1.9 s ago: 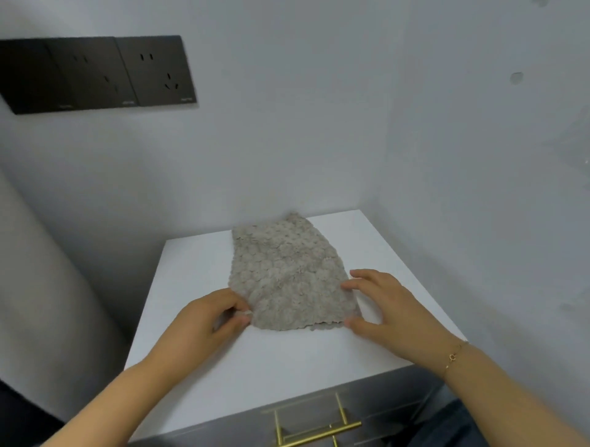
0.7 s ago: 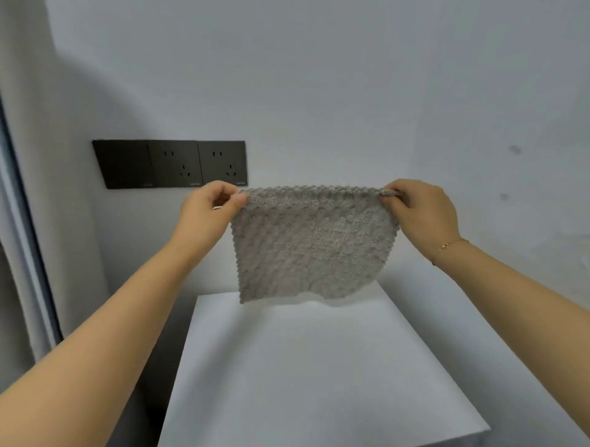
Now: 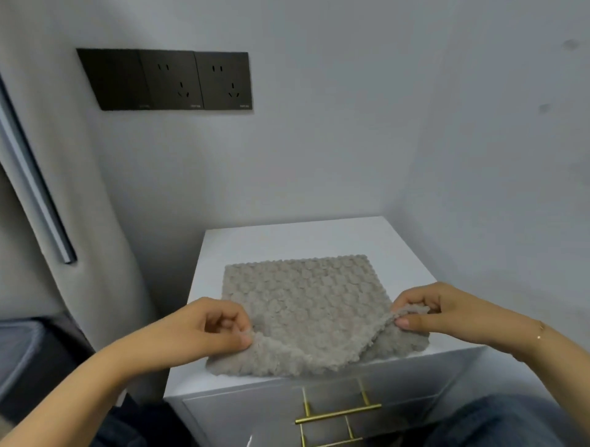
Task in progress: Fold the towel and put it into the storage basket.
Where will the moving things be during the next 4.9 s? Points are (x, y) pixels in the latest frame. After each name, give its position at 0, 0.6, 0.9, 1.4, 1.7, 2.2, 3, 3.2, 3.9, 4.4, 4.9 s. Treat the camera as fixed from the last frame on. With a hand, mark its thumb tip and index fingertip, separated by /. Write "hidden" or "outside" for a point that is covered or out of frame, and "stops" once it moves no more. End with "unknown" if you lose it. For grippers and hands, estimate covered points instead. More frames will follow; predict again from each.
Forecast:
gray textured towel: (309, 315) (306, 295) (303, 293) (302, 293) (302, 294) (325, 281) (266, 293) (265, 291) (257, 282) (260, 281) (255, 282)
left hand: (256, 339)/(248, 349) (254, 279)/(246, 279) (244, 265)/(235, 276) (246, 265)/(237, 261) (247, 267)/(236, 267) (273, 288)/(270, 286) (236, 318)/(216, 321) (234, 314)/(224, 293) (233, 343)/(248, 322) (233, 339)/(241, 328) (231, 326)/(250, 315)
right hand: (394, 322)/(387, 325) (358, 265)/(361, 272) (357, 254)/(357, 260) (350, 247)/(364, 254) (349, 259)/(360, 257) (366, 226)/(371, 221) (242, 228)/(243, 225) (244, 226)/(245, 218) (292, 324)/(278, 305) (288, 339)/(283, 325) (292, 338)/(282, 322)

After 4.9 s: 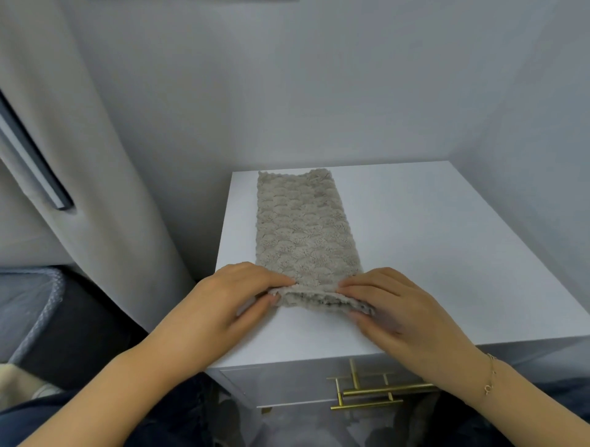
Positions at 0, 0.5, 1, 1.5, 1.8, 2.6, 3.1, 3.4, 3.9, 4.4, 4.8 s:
gray textured towel: (302, 240) (296, 247) (293, 245) (294, 245) (291, 252) (290, 242) (289, 241) (289, 248) (287, 253) (286, 247) (287, 243)
left hand: (276, 295)/(296, 280) (271, 276)/(281, 269) (267, 274)/(273, 265) (277, 306)/(279, 275) (267, 296)/(273, 291) (259, 252)/(246, 262) (267, 276)/(269, 246) (269, 295)/(272, 255) (257, 257)/(249, 270) (256, 243)/(223, 272) (267, 269)/(263, 231)
right hand: (349, 311)/(334, 289) (344, 271)/(338, 264) (344, 269)/(331, 262) (347, 294)/(328, 263) (344, 279)/(335, 280) (333, 242)/(341, 229) (319, 275)/(315, 244) (322, 282)/(314, 248) (318, 250)/(330, 261) (314, 230)/(316, 214) (307, 271)/(309, 229)

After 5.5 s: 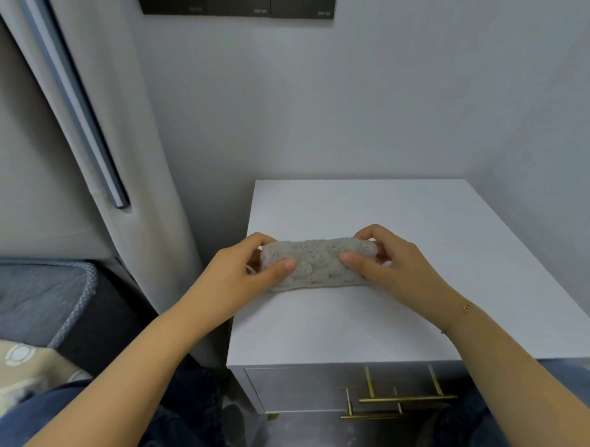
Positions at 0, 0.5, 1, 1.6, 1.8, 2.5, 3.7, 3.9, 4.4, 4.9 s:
gray textured towel: (318, 263) (318, 259) (363, 300) outside hidden hidden outside outside outside outside
left hand: (293, 263)/(287, 255) (302, 258)/(288, 267) (342, 314)/(341, 285) outside outside outside outside outside outside unknown
right hand: (344, 257)/(350, 252) (338, 240)/(340, 244) (354, 325)/(341, 250) outside unknown

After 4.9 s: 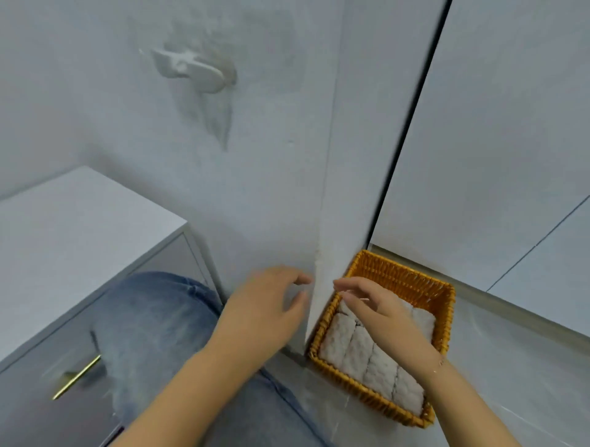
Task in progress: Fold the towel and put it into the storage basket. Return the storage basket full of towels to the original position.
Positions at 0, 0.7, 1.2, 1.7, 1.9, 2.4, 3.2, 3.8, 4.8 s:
gray textured towel: (419, 329) (419, 329) (419, 329) (419, 329) (419, 329) (419, 329) (419, 329) (419, 329) (462, 330)
orange wicker storage basket: (383, 336) (383, 336) (383, 336) (383, 336) (383, 336) (383, 336) (383, 336) (383, 336) (419, 316)
left hand: (308, 283)/(316, 269) (24, 256)/(25, 240) outside outside outside unknown
right hand: (343, 292)/(332, 281) (69, 237)/(49, 230) (53, 206)/(31, 196) outside outside unknown

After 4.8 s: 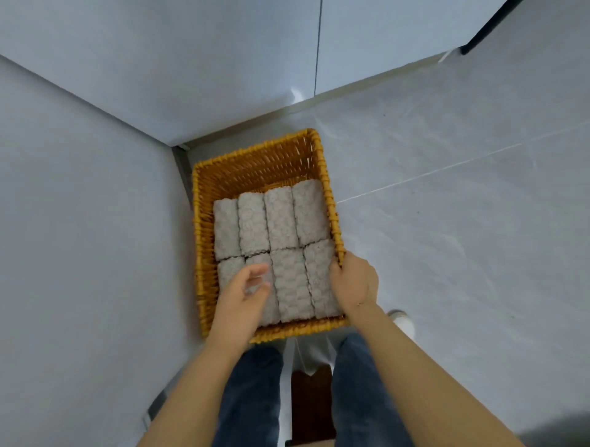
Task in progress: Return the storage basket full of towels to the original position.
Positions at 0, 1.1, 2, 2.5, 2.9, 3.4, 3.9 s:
orange wicker storage basket: (269, 238) hidden hidden hidden hidden hidden outside

